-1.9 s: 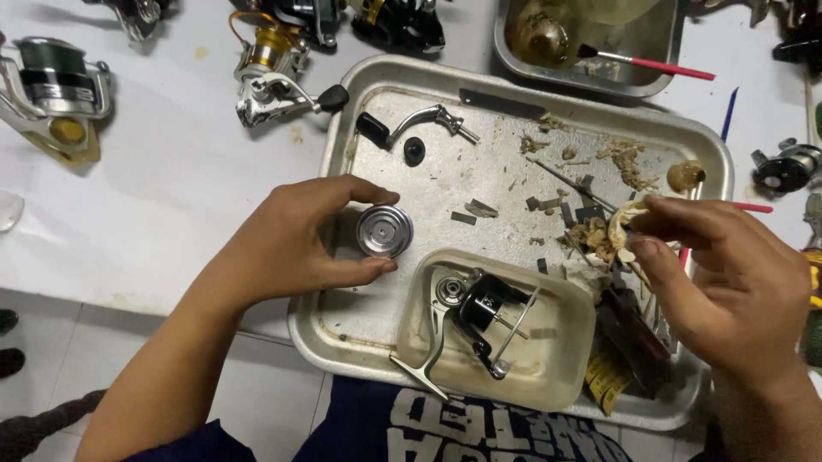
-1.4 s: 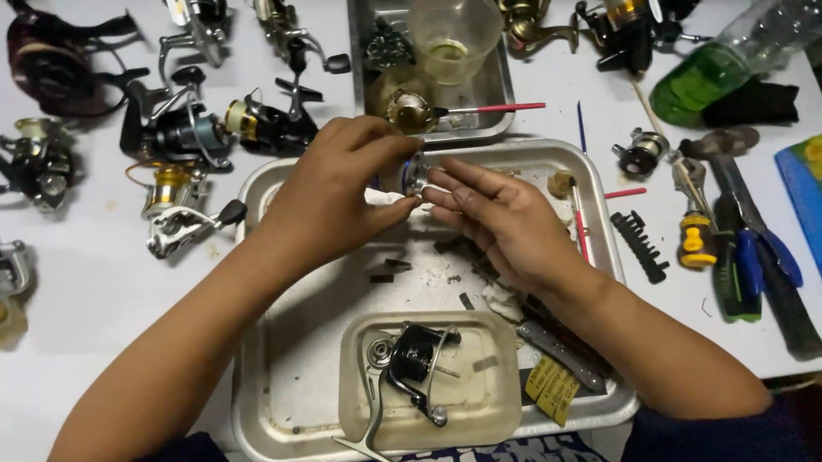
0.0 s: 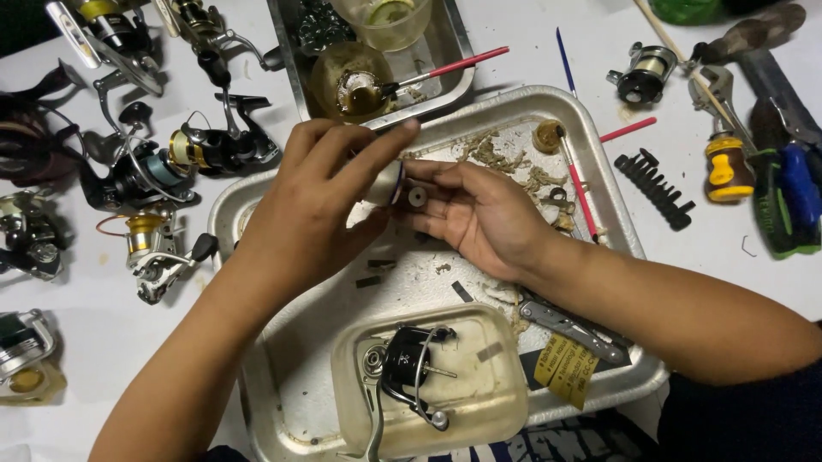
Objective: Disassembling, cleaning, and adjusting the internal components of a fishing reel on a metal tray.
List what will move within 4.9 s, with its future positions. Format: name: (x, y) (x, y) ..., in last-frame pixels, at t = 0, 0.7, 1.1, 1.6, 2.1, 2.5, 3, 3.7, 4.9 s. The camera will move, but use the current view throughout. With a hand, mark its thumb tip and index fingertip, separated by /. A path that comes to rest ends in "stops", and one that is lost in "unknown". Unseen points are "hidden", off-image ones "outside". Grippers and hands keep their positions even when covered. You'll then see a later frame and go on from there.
silver reel spool with blue ring: (384, 182) (348, 186) (362, 189) (309, 192) (269, 210) (277, 228) (274, 226) (278, 220) (284, 214)
small stack of drag washers: (417, 196) (408, 202) (414, 196) (422, 187) (414, 199) (373, 239) (374, 249) (375, 262) (375, 262)
tan felt washer: hidden hidden hidden hidden (275, 212) (280, 230) (276, 227) (279, 222) (284, 215)
left hand: (389, 204)/(407, 128) (369, 215)/(309, 108) (366, 205)/(392, 201) (335, 217)/(342, 200) (297, 238)/(256, 176) (305, 253)/(264, 196) (297, 251)/(259, 192) (299, 247)/(268, 183) (301, 239)/(266, 182)
right hand: (439, 172)/(406, 170) (431, 179)/(387, 180) (422, 180)/(390, 187) (435, 172)/(404, 165) (410, 212)/(386, 196) (365, 242)/(341, 247) (368, 284)/(350, 282) (457, 126)/(480, 149) (553, 261)/(557, 250)

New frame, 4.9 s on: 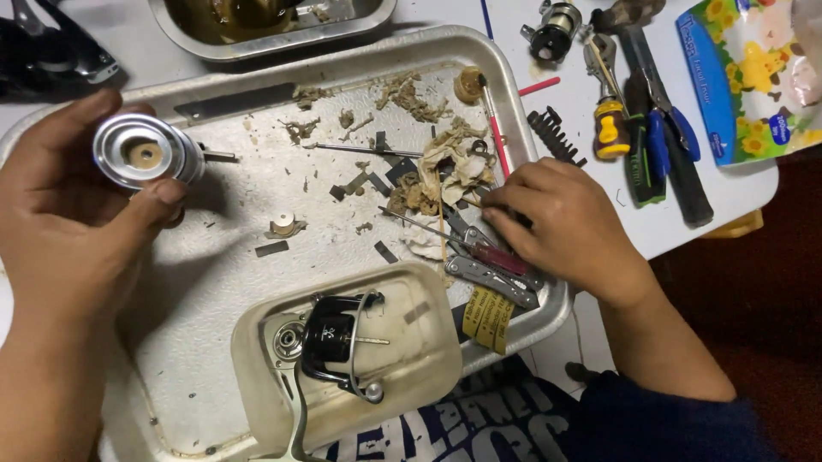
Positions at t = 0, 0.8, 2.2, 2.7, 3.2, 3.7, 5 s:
silver reel spool with blue ring: (145, 153) (148, 158) (148, 156) (151, 154) (165, 166) (217, 142) (266, 152)
tan felt washer: (145, 154) (155, 160) (152, 159) (159, 155) (190, 165) (260, 142) (307, 153)
thin wooden stick: hidden hidden (512, 208) (528, 157) (404, 107) hidden (357, 161)
left hand: (177, 190)/(106, 102) (181, 191)/(123, 118) (181, 187)/(126, 116) (185, 187)/(130, 117) (199, 199)/(149, 124) (253, 190)/(222, 90) (304, 192)/(273, 112)
right hand: (483, 213)/(486, 203) (450, 225)/(440, 213) (544, 221)/(548, 217) (593, 163)/(596, 161) (436, 80)/(417, 84) (400, 106)/(396, 104) (340, 162)/(334, 150)

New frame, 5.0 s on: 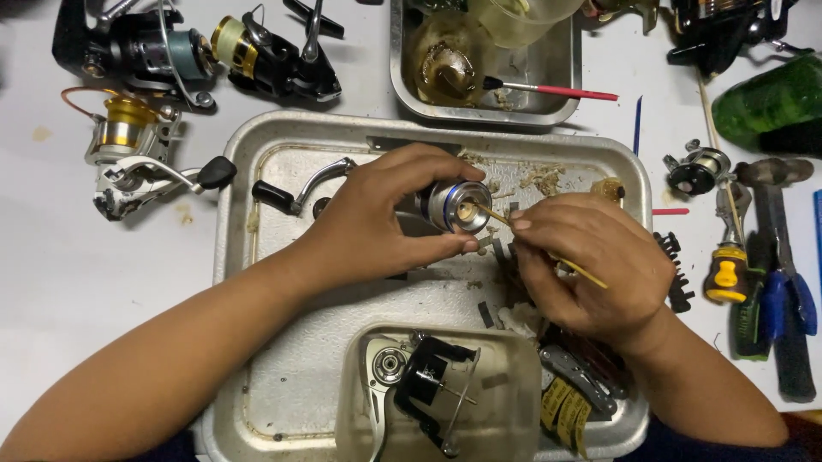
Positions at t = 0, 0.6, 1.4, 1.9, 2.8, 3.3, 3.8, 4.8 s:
silver reel spool with blue ring: (457, 207) (456, 204) (462, 211) (457, 203) (418, 162) (325, 275) (329, 264) (321, 270)
tan felt washer: (466, 209) (464, 207) (463, 215) (461, 211) (463, 270) stops
thin wooden stick: (537, 243) (559, 210) (554, 212) (554, 218) (620, 183) hidden hidden hidden
left hand: (474, 249)/(478, 179) (472, 248)/(477, 178) (471, 254)/(483, 183) (462, 235)/(479, 177) (443, 214)/(434, 127) (338, 315)/(338, 251) (340, 305)/(330, 235) (319, 281)/(308, 245)
right hand: (519, 237)/(522, 227) (535, 210)/(535, 199) (534, 218)/(529, 204) (533, 222)/(528, 211) (604, 217)/(595, 161) (510, 273)/(505, 254) (465, 269)/(462, 260) (428, 249)/(423, 247)

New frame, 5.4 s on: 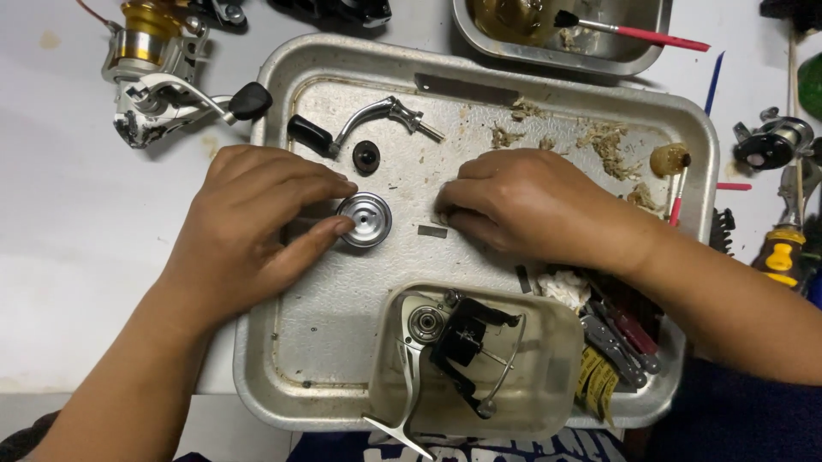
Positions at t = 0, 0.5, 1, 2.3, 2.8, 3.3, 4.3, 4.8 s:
tan felt washer: (476, 213) (447, 198) (441, 187) (442, 182) (440, 180) (451, 178) (434, 196) (434, 196)
left hand: (354, 227)/(345, 194) (353, 223)/(347, 195) (351, 221)/(345, 193) (318, 194)/(313, 173) (312, 194)/(305, 158) (316, 193)/(313, 173) (311, 198)/(309, 181) (308, 198)/(307, 179)
right hand: (448, 217)/(437, 213) (449, 199)/(446, 192) (447, 184)/(441, 172) (449, 188)/(434, 178) (443, 187)/(438, 165) (469, 196)/(461, 184) (460, 192)/(456, 185) (438, 183)/(434, 182)

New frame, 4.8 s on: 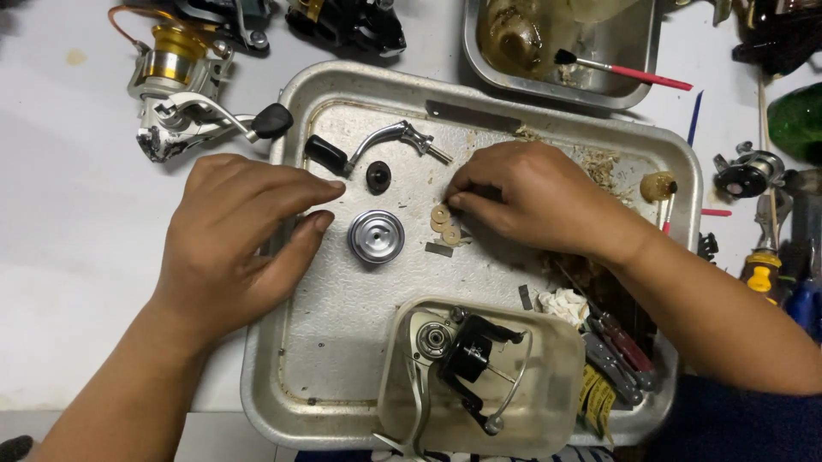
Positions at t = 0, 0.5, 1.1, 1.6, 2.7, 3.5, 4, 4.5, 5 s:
white crumpled tissue: (564, 307) (564, 307) (564, 307) (564, 307) hidden (687, 182) (657, 181) (601, 213) (706, 164)
left hand: (330, 214)/(332, 196) (325, 217)/(337, 189) (767, 258)/outside (524, 142)/(595, 101) (618, 264)/(616, 260) (770, 267)/(704, 269) (683, 227)/(722, 203) (645, 240)/(729, 198) (571, 204)/(707, 197)
right hand: (448, 203)/(443, 202) (515, 236)/(501, 227) outside/(766, 121) (719, 281)/(709, 243) (583, 327)/(588, 313) (788, 282)/(756, 231) (752, 215)/(733, 217) (681, 253)/(696, 252) (777, 194)/(798, 190)

